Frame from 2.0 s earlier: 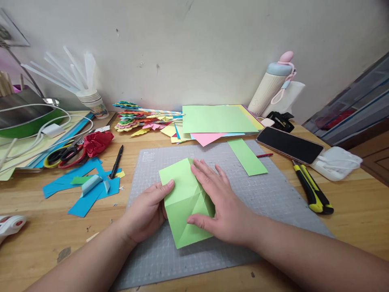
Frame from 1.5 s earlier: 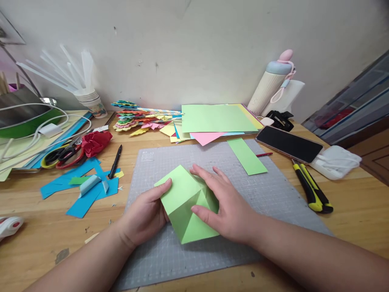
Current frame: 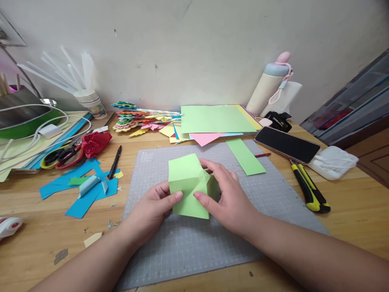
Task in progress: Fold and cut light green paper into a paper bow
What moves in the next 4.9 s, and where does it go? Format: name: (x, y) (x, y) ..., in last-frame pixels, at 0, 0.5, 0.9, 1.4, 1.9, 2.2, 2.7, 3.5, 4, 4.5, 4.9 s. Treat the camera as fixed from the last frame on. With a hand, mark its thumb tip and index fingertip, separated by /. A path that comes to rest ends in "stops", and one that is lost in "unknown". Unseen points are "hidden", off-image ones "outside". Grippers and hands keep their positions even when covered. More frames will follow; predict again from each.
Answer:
creased light green paper square: (190, 186) (179, 190) (188, 197) (186, 188) (184, 187) (185, 190) (182, 194) (188, 190) (188, 187) (185, 192) (188, 186)
left hand: (185, 193)/(191, 182) (172, 180)/(174, 168) (173, 185)/(169, 184) (182, 200)/(168, 172) (180, 193)/(174, 177) (182, 196)/(175, 179) (194, 237)/(169, 164) (178, 194)/(173, 174) (176, 188)/(173, 179) (168, 183)/(158, 169) (168, 178)/(165, 172)
right hand: (198, 191)/(200, 162) (199, 193)/(197, 189) (196, 196)/(198, 186) (191, 203)/(197, 159) (196, 192)/(191, 166) (199, 186)/(191, 175) (190, 215)/(184, 174) (196, 188)/(194, 168) (206, 178)/(202, 175) (206, 175)/(206, 177) (207, 172)/(205, 162)

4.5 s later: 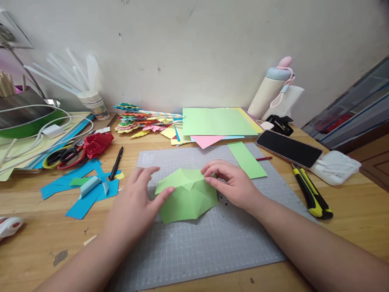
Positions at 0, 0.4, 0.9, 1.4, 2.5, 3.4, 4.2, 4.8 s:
creased light green paper square: (186, 195) (189, 189) (185, 192) (186, 194) (188, 186) (186, 201) (187, 207) (187, 196)
left hand: (169, 185)/(159, 171) (169, 181)/(167, 174) (173, 184)/(169, 181) (174, 188)/(171, 181) (173, 184)/(172, 176) (175, 196)/(187, 186) (183, 198)/(193, 193) (182, 192)/(177, 178)
right hand: (207, 178)/(207, 180) (208, 175)/(207, 165) (199, 189)/(198, 176) (200, 187)/(197, 174) (208, 185)/(202, 163) (194, 209)/(187, 182) (194, 212)/(187, 180) (196, 210)/(187, 184)

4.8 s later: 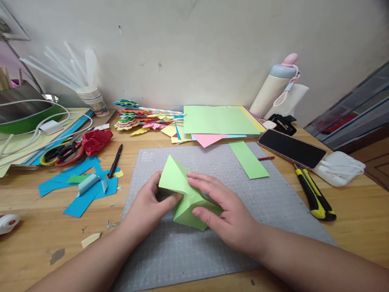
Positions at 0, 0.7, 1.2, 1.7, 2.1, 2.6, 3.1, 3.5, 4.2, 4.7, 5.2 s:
creased light green paper square: (188, 195) (184, 200) (187, 203) (189, 203) (194, 211) (186, 204) (185, 203) (190, 204) (191, 202) (189, 200) (189, 203)
left hand: (182, 192)/(177, 177) (172, 180)/(173, 188) (180, 195)/(185, 180) (192, 214)/(188, 183) (191, 215)/(189, 190) (192, 214)/(192, 190) (191, 217)/(181, 185) (187, 209)/(177, 201) (180, 206)/(181, 202) (177, 205)/(192, 194) (179, 207)/(192, 205)
right hand: (197, 211)/(188, 183) (193, 213)/(183, 184) (194, 212)/(185, 182) (192, 213)/(187, 178) (204, 220)/(191, 172) (196, 211)/(187, 174) (197, 209)/(188, 176) (202, 208)/(209, 198) (198, 209)/(203, 208) (197, 208)/(203, 208) (197, 212)/(197, 208)

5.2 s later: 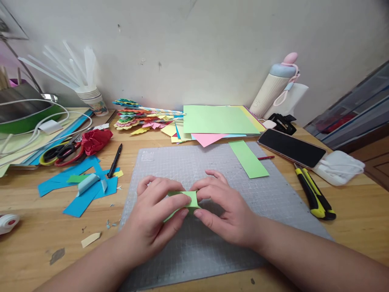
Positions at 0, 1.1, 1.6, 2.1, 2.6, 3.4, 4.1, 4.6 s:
creased light green paper square: (188, 202) (189, 205) (186, 207) (190, 220) (191, 224) (190, 224) (192, 234) (193, 241)
left hand: (179, 206)/(191, 205) (183, 204)/(187, 202) (190, 209)/(190, 200) (191, 210)/(192, 212) (192, 213)/(193, 213) (191, 217)/(190, 224) (188, 220)/(185, 229) (186, 214)/(177, 223)
right hand: (197, 211)/(197, 208) (198, 204)/(195, 203) (199, 208)/(199, 211) (198, 209)/(195, 212) (199, 211)/(199, 214) (198, 216)/(198, 224) (200, 224)/(202, 231) (195, 221)/(204, 230)

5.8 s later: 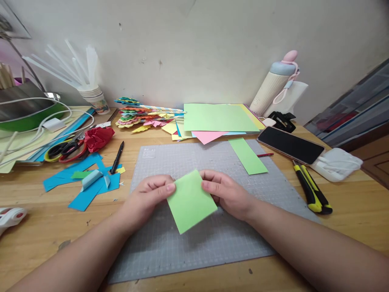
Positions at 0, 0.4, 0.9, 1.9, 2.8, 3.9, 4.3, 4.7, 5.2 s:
creased light green paper square: (190, 201) (195, 214) (189, 202) (191, 204) (193, 209) (189, 237) (190, 244) (197, 224) (200, 196)
left hand: (177, 186)/(167, 203) (187, 197)/(180, 209) (179, 189)/(171, 202) (183, 189)/(186, 192) (184, 190)/(183, 199) (194, 215)/(187, 218) (196, 222)/(185, 229) (195, 232)/(182, 233) (199, 211)/(188, 220)
right hand: (199, 185)/(194, 188) (193, 201)/(201, 202) (197, 188)/(204, 180) (200, 187)/(206, 190) (200, 186)/(212, 189) (198, 221)/(212, 225) (195, 221)/(217, 228) (199, 207)/(219, 220) (212, 175)/(226, 195)

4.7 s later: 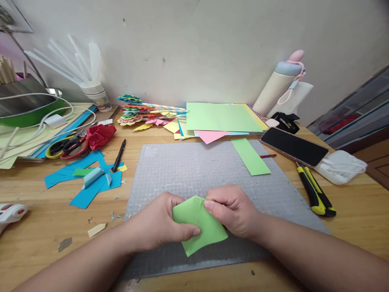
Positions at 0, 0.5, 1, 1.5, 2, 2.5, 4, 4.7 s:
creased light green paper square: (200, 225) (203, 196) (195, 204) (193, 203) (194, 188) (197, 178) (193, 201) (208, 201)
left hand: (198, 232)/(185, 233) (202, 212)/(191, 220) (186, 192)/(195, 185) (180, 199)/(186, 186) (181, 186)/(174, 174) (189, 176)/(182, 180) (191, 178)/(183, 186) (201, 206)/(197, 202)
right hand: (203, 208)/(223, 220) (216, 176)/(229, 195) (200, 192)/(214, 202) (198, 190)/(208, 199) (203, 177)/(209, 192) (212, 174)/(212, 182) (207, 190)/(219, 200) (208, 180)/(209, 183)

